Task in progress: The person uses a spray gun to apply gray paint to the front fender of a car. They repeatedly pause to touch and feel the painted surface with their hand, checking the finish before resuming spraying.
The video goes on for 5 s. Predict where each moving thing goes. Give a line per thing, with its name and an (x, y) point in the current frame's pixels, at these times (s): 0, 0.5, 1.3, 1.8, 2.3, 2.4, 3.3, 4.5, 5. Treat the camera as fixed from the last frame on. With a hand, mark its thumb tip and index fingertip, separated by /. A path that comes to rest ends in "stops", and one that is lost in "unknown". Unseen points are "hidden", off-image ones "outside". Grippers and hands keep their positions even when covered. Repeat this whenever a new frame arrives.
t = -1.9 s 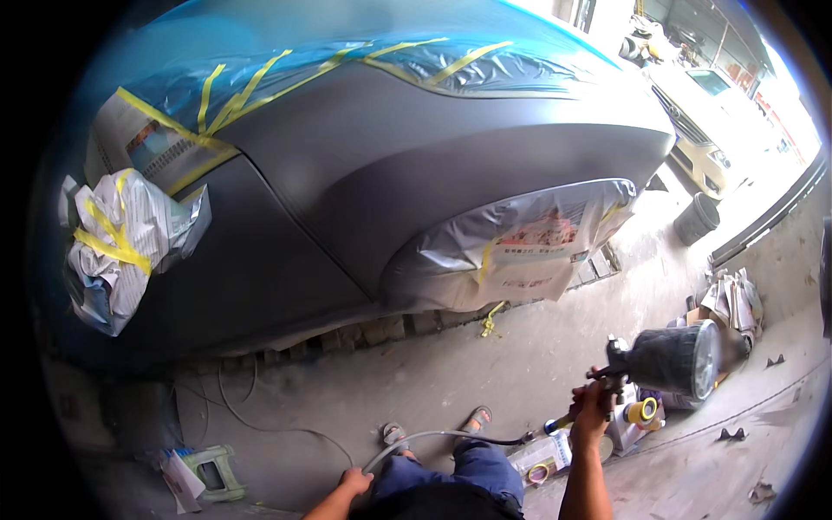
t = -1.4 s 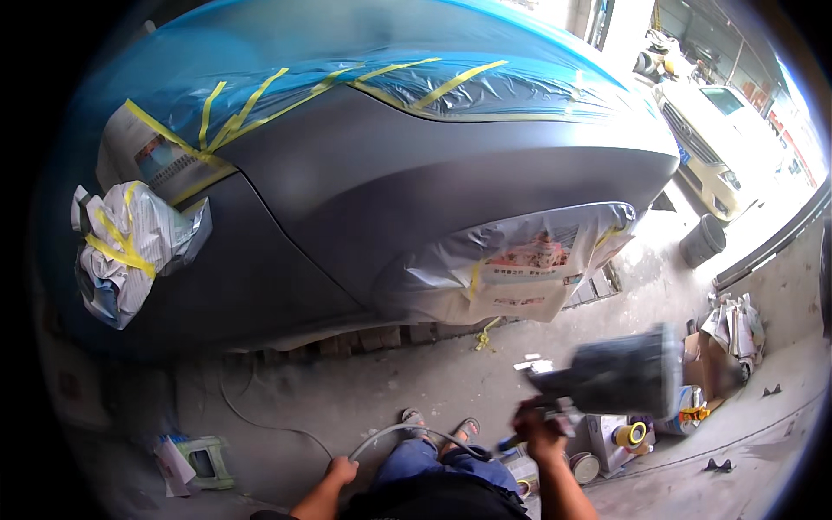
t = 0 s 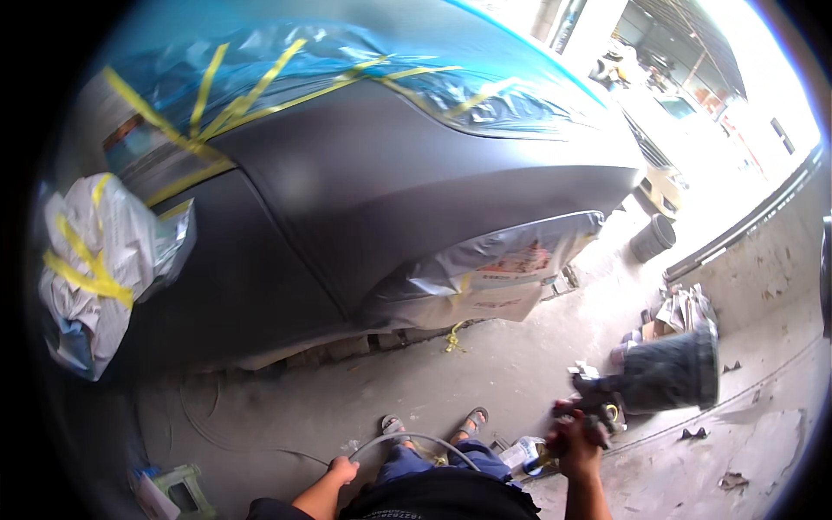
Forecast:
spray gun with dark paint cup: (640, 380) (680, 309) (666, 312) (658, 316) (680, 287) (679, 286) (681, 274) (683, 265) (675, 246)
gray air hose: (387, 437) (414, 430) (469, 405) (474, 386) (531, 375) (534, 373) (546, 375) (556, 367) (550, 357)
left hand: (358, 464)/(351, 467) (385, 467)/(377, 469) (447, 438)/(434, 442) (446, 415)/(429, 414) (525, 412)/(512, 419) (532, 408)/(518, 414) (544, 410)/(528, 415) (546, 391)/(528, 393) (538, 379)/(521, 382)
right hand: (575, 418)/(571, 405) (641, 341)/(634, 341) (634, 335)/(631, 339) (632, 336)/(626, 332) (662, 302)/(657, 304) (662, 300)/(656, 302) (668, 288)/(664, 289) (671, 287)/(667, 283) (674, 283)/(669, 278)

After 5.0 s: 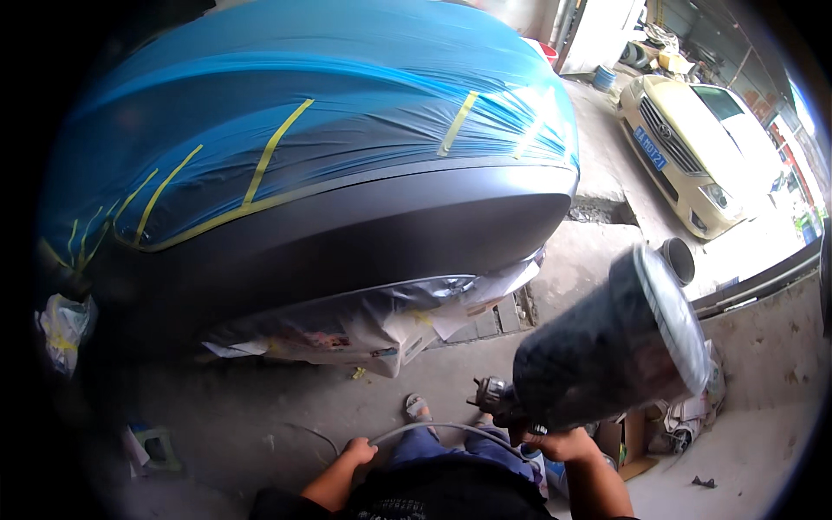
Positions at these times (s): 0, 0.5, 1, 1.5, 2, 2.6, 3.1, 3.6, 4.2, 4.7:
spray gun with dark paint cup: (572, 367) (733, 247) (673, 257) (687, 257) (678, 246) (680, 273) (634, 370) (637, 369) (604, 366) (590, 375)
gray air hose: (413, 426) (470, 437) (499, 441) (498, 444) (502, 440) (505, 449) (467, 447) (420, 444) (418, 457) (408, 467)
left hand: (378, 448)/(367, 442) (444, 453)/(434, 451) (465, 464)/(455, 467) (467, 471)/(455, 472) (473, 472)/(462, 474) (472, 471)/(463, 473) (431, 475)/(423, 475) (385, 479)/(374, 477) (385, 492)/(371, 489) (378, 499)/(370, 500)
right hand: (520, 442)/(512, 430) (713, 303)/(702, 296) (685, 319)/(659, 319) (685, 297)/(668, 296) (672, 280)/(662, 288) (669, 315)/(663, 310) (600, 405)/(596, 398) (587, 395)/(585, 388) (563, 399)/(561, 400) (547, 406)/(543, 399)

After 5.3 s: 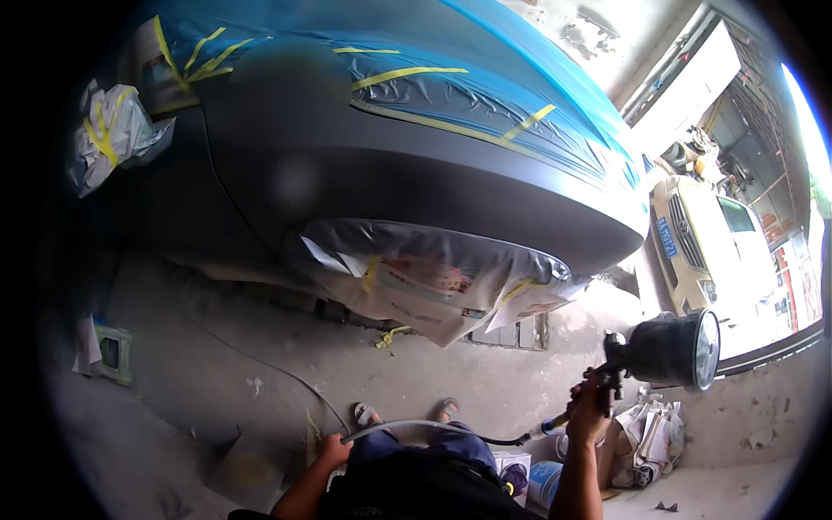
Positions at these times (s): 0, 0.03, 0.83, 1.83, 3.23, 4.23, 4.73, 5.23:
spray gun with dark paint cup: (645, 354) (637, 357) (613, 362) (592, 429) (258, 393) (291, 415) (282, 373) (218, 349)
gray air hose: (397, 424) (395, 423) (363, 413) (298, 393) (210, 377) (190, 378) (183, 383) (188, 397)
left hand: (354, 444)/(344, 442) (351, 444)/(340, 442) (321, 432)/(312, 428) (257, 403)/(253, 399) (175, 379)/(174, 373) (151, 374)/(151, 367) (144, 373)/(142, 371) (144, 382)/(142, 379)
right hand: (587, 382)/(585, 373) (578, 385)/(575, 375) (563, 373)/(559, 368) (499, 425)/(499, 413) (224, 375)/(231, 378) (254, 385)/(257, 389) (249, 366)/(250, 366) (211, 356)/(216, 351)

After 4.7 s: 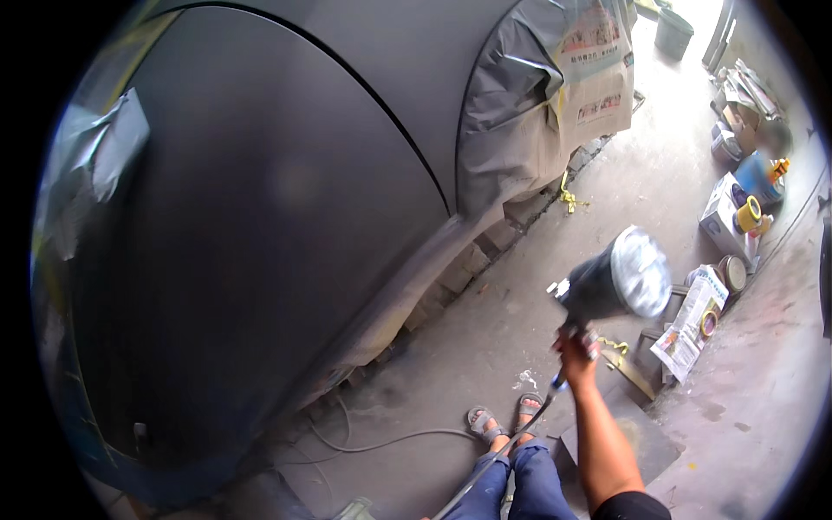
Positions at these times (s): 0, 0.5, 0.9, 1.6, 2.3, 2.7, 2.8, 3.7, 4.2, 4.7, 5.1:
spray gun with dark paint cup: (598, 289) (501, 381) (715, 279) (554, 332) (499, 453) (570, 395) (494, 464) outside outside outside outside
gray air hose: (481, 473) (498, 477) (493, 430) (467, 472) (468, 482) (473, 474) (460, 484) (414, 486) (399, 486) (377, 487) (370, 513)
left hand: outside outside (452, 513)/(443, 504) outside outside outside outside outside outside outside outside
right hand: (558, 341)/(558, 337) (503, 399)/(501, 386) (643, 297)/(646, 278) (521, 364)/(520, 359) (466, 455)/(463, 449) (504, 432)/(504, 421) (451, 466)/(448, 460) (377, 516)/(379, 512) outside/(378, 515) outside/(434, 519) outside

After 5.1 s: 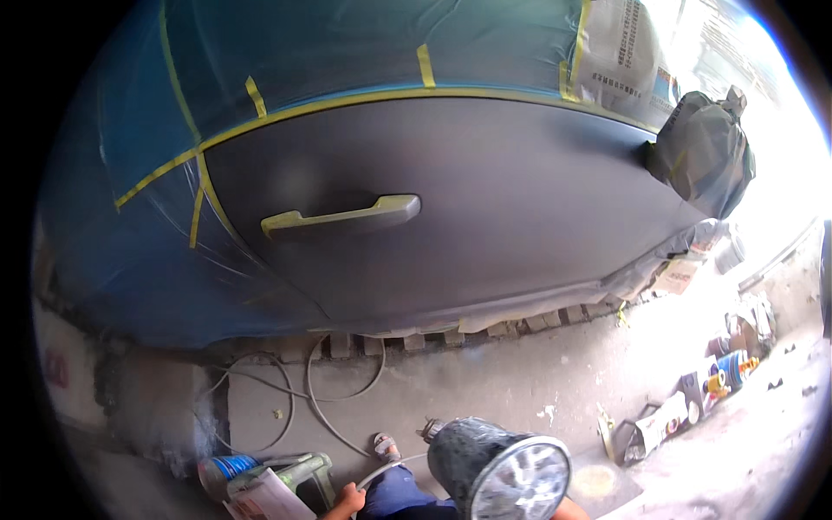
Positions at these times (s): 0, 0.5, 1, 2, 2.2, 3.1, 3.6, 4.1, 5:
spray gun with dark paint cup: (481, 465) (595, 422) (513, 441) (503, 415) (579, 392) (485, 418) (435, 462) (396, 425) (311, 438)
gray air hose: (393, 464) (380, 457) (372, 455) (367, 470) (380, 463) (347, 480) (331, 484) (312, 483) (323, 490)
left hand: (364, 489)/(355, 488) (328, 483)/(318, 478) (326, 486)/(315, 485) (326, 491)/(317, 491) (335, 490)/(327, 490) (308, 501)/(298, 497) (294, 499)/(287, 496) (277, 496)/(270, 493) (291, 493)/(286, 489)
right hand: (495, 465)/(494, 458) (532, 435)/(529, 431) (477, 435)/(477, 437) (468, 426)/(471, 420) (537, 395)/(533, 399) (443, 424)/(448, 419) (399, 459)/(404, 453) (370, 443)/(374, 436) (331, 459)/(332, 442)

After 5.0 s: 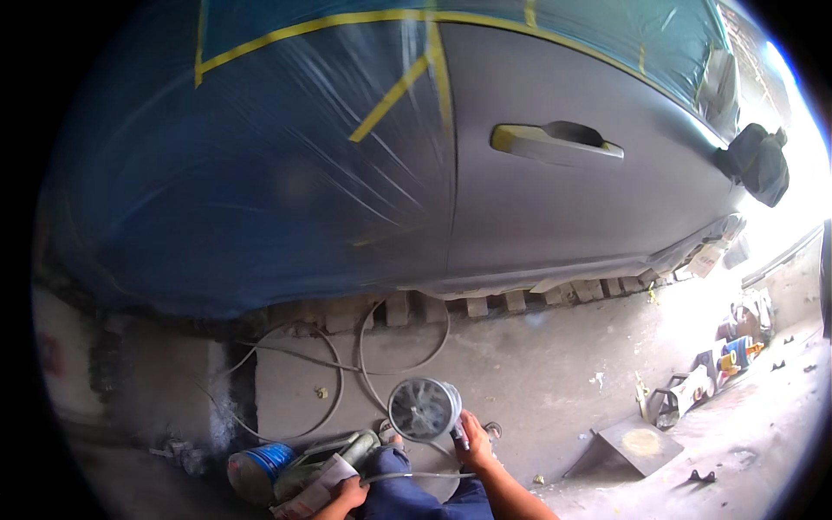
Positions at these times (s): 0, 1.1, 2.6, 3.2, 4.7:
spray gun with dark paint cup: (430, 411) (658, 438) (759, 346) (746, 294) (771, 389)
gray air hose: (408, 474) (382, 426) (449, 405) (458, 388) (462, 392)
left hand: (371, 485)/(361, 481) (325, 450)/(317, 449) (406, 426)/(392, 423) (413, 403)/(399, 399) (431, 405)/(418, 405)
right hand: (458, 431)/(460, 411) (588, 440)/(579, 432) (721, 368)/(710, 363) (701, 339)/(683, 331) (732, 400)/(726, 396)

